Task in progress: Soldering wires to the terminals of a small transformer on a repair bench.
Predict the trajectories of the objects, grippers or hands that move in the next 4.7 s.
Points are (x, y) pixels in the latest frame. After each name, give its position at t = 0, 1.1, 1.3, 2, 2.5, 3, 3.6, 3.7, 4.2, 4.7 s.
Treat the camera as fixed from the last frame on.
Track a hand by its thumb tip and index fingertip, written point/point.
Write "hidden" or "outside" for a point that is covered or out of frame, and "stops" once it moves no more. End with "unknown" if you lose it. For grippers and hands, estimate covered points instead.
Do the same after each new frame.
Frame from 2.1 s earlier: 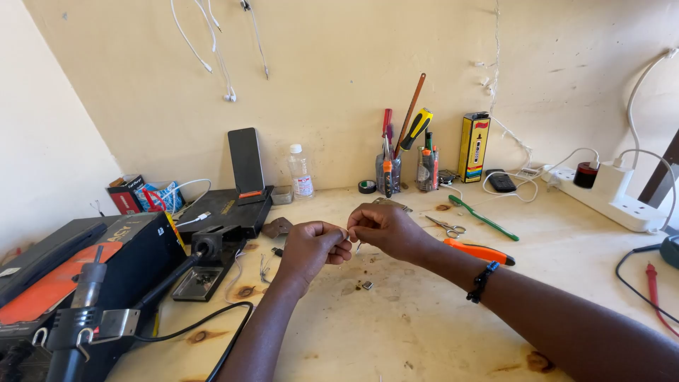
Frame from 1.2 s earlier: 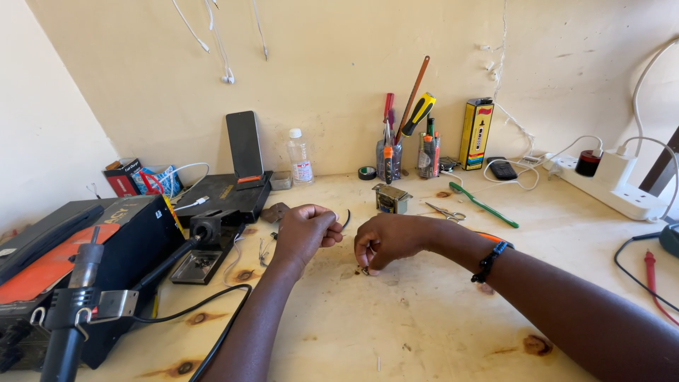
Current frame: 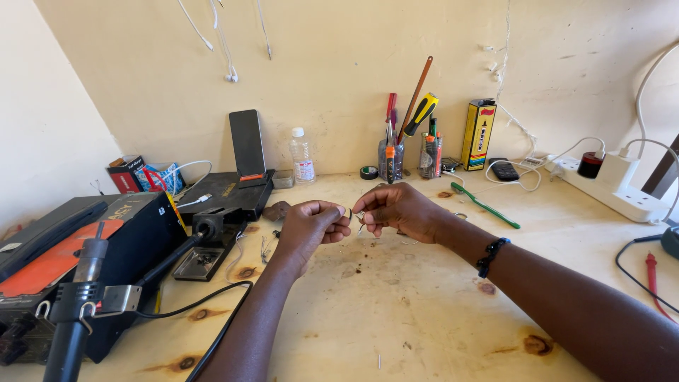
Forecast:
small metal transformer: (391, 191) (391, 191) (391, 191) (391, 191) (391, 191) (391, 191) (391, 191) (391, 191) (381, 198) (389, 174)
tiny silver connector: (361, 219) (356, 215) (355, 216) (357, 215) (353, 218) (352, 221) (356, 259) stops
thin pale wire: (351, 214) (349, 215) (348, 217) (348, 217) (346, 218) (346, 222) (337, 252) (340, 253) (346, 257) (342, 249)
left hand: (342, 212)/(345, 212) (344, 209)/(344, 209) (343, 210)/(342, 210) (343, 221)/(336, 217) (341, 220)/(334, 217) (339, 226)/(335, 222) (334, 246)/(331, 252) (333, 252)/(333, 255) (336, 256)/(339, 257) (338, 245)/(339, 245)
right hand: (364, 222)/(356, 209) (361, 221)/(362, 211) (359, 222)/(359, 208) (358, 224)/(358, 209) (356, 227)/(354, 213) (355, 231)/(349, 217) (367, 219)/(359, 210) (375, 205)/(366, 192) (383, 190)/(379, 177) (385, 182)/(396, 163)

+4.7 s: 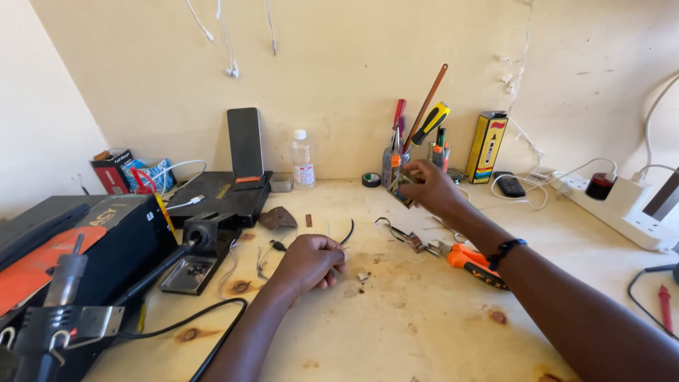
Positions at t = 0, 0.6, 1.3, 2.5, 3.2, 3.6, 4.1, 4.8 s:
small metal transformer: (404, 188) (387, 253) (379, 260) stops
black soldering iron: (159, 270) (159, 270) (159, 270) (159, 270) (159, 270) (159, 270) (159, 270) (140, 247)
thin pale wire: (348, 262) (355, 271) (353, 275) (347, 261) (336, 248) (339, 245) (335, 248) hidden
left hand: (344, 259)/(345, 257) (352, 258)/(353, 260) (349, 261)/(351, 264) (346, 261)/(346, 266) (327, 243)/(332, 246) (332, 247)/(333, 243) (333, 244)/(331, 242) (334, 248)/(332, 250)
right hand: (394, 192)/(405, 172) (386, 267)/(370, 237) (382, 273)/(363, 243) (364, 242)/(356, 235) (346, 245)/(343, 245) (340, 238)/(342, 239) (345, 231)/(346, 232) (166, 274)/(137, 258)

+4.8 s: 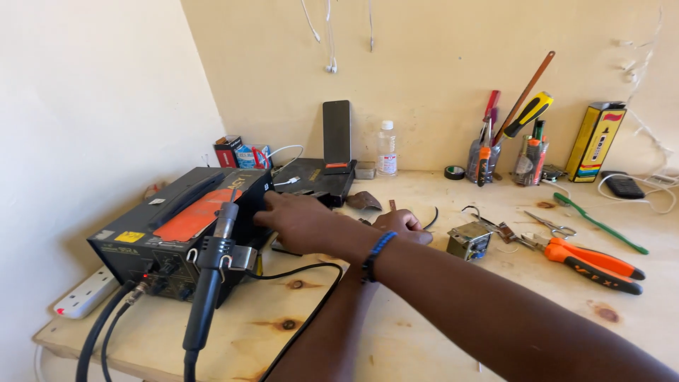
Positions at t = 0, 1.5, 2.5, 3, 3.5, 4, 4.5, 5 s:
black soldering iron: (265, 212) (486, 159) (450, 185) (448, 191) (446, 190) stops
left hand: (425, 229)/(422, 231) (442, 265)/(439, 262) (444, 260)/(441, 259) stops
right hand: (279, 237)/(259, 222) (481, 130)/(476, 141) (434, 189)/(434, 174) (429, 196)/(432, 184) (425, 196)/(431, 184) (423, 199)/(429, 187) stops

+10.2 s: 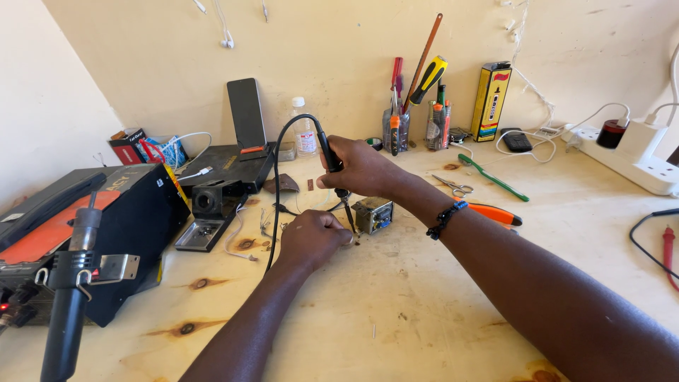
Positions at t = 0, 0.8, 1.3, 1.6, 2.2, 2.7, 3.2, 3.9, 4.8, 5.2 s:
small metal transformer: (373, 215) (373, 215) (373, 215) (373, 215) (373, 215) (373, 215) (373, 215) (369, 211) (391, 184) (391, 184)
black soldering iron: (335, 168) (339, 161) (340, 158) (340, 158) (348, 148) (224, 129) (170, 194) (166, 204) stops
tiny silver connector: (356, 238) (356, 238) (356, 238) (356, 238) (356, 238) hidden hidden hidden (339, 195) (342, 201)
thin pale wire: (353, 237) (354, 237) (353, 236) (353, 236) (349, 237) hidden hidden hidden (335, 193) (335, 200)
left hand: (349, 234)/(348, 237) (348, 234)/(350, 237) (347, 235)/(350, 238) (348, 236)/(351, 237) (343, 237)/(344, 239) (341, 227)/(343, 225) (332, 222)/(331, 214) (358, 236)/(351, 225) (334, 195)/(337, 192) (326, 191)/(336, 194)
right hand: (318, 182)/(324, 166) (323, 175)/(329, 159) (322, 173)/(329, 156) (323, 172)/(331, 156) (332, 155)/(340, 141) (216, 132)/(221, 132) (190, 204)/(182, 185) (378, 228)/(357, 203) (341, 197)/(335, 189) (345, 204)/(344, 193)

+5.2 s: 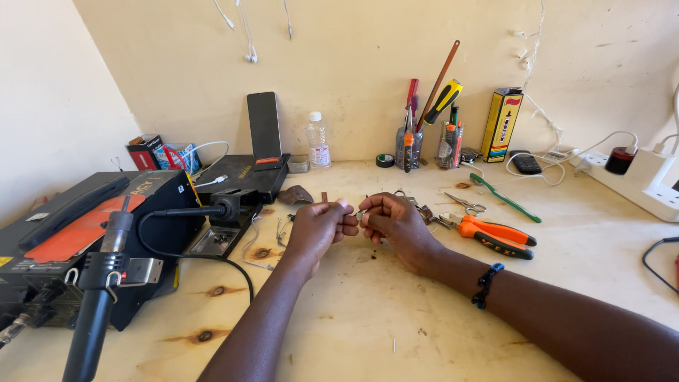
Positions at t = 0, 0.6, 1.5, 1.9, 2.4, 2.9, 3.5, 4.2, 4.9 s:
tiny silver connector: (360, 215) (360, 218) (360, 217) (359, 218) (358, 219) (359, 219) (358, 220) (359, 227) (366, 249)
thin pale wire: (353, 214) (355, 219) (352, 218) (353, 220) (353, 221) (353, 221) (352, 220) (323, 209) (314, 221)
left hand: (345, 205)/(353, 209) (351, 219)/(357, 217) (344, 213)/(349, 213) (349, 214)/(354, 219) (349, 213)/(355, 219) (350, 212)/(356, 220) (349, 215)/(356, 224) (315, 199)/(320, 199) (298, 208)/(303, 208)
right hand: (363, 218)/(361, 208) (363, 219)/(359, 211) (366, 221)/(362, 213) (365, 222)/(361, 212) (365, 224)/(360, 213) (364, 223)/(360, 213) (363, 224)/(359, 216) (363, 228)/(357, 222) (387, 183)/(378, 182)

